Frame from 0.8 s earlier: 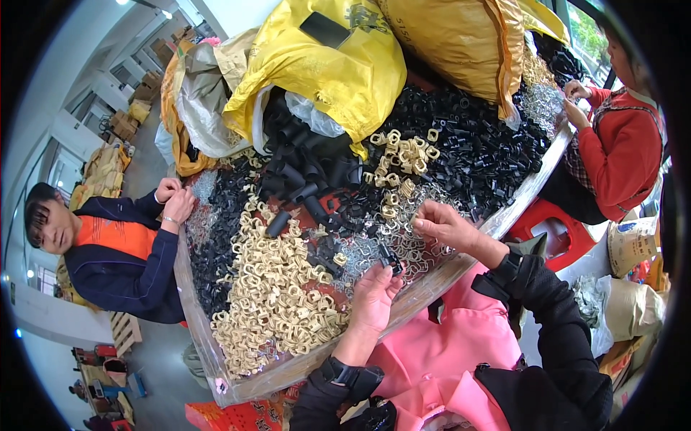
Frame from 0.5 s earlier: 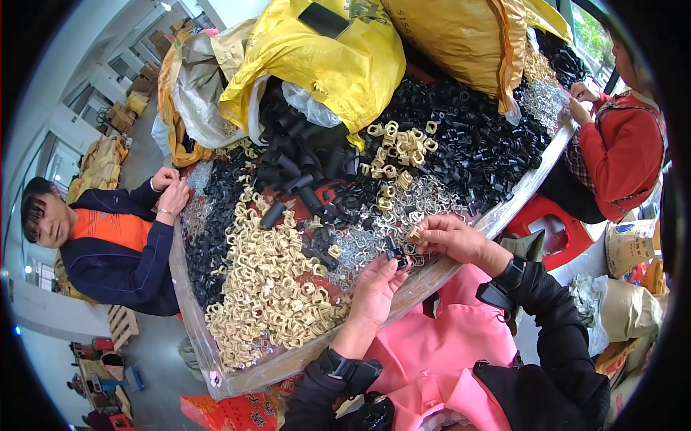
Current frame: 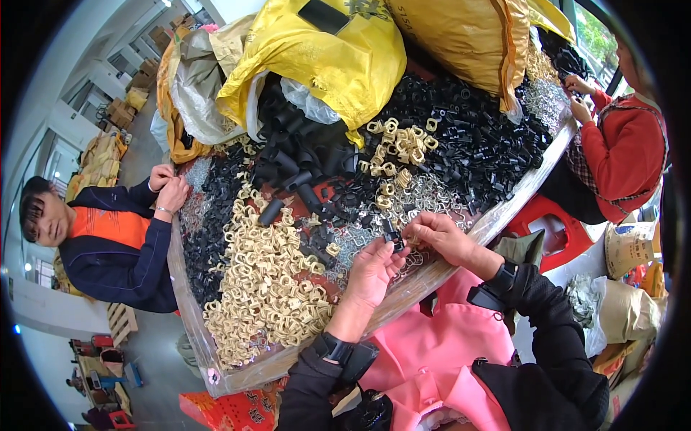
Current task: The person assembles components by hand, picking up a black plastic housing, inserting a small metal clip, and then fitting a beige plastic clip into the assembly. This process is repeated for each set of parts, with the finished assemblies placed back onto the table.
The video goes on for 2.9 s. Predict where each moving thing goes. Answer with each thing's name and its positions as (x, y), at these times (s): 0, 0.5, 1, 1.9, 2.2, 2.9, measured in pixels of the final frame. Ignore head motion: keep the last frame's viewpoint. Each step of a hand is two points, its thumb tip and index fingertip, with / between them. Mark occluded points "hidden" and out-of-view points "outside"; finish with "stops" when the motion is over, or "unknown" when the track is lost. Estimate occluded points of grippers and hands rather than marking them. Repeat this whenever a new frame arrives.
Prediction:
black plastic housing: (393, 235) (401, 236) (398, 240) (400, 254) (371, 225) (396, 235)
beige plastic clip: hidden hidden hidden (401, 263) (375, 223) hidden
left hand: (387, 245)/(392, 238) (403, 253)/(406, 240) (391, 250)/(396, 240) (396, 261)/(401, 256) (375, 225)/(377, 222) (395, 245)/(399, 239)
right hand: (413, 227)/(408, 232) (408, 227)/(413, 232) (417, 242)/(413, 238) (414, 240)/(416, 239) (407, 207)/(409, 202) (409, 248)/(408, 260)

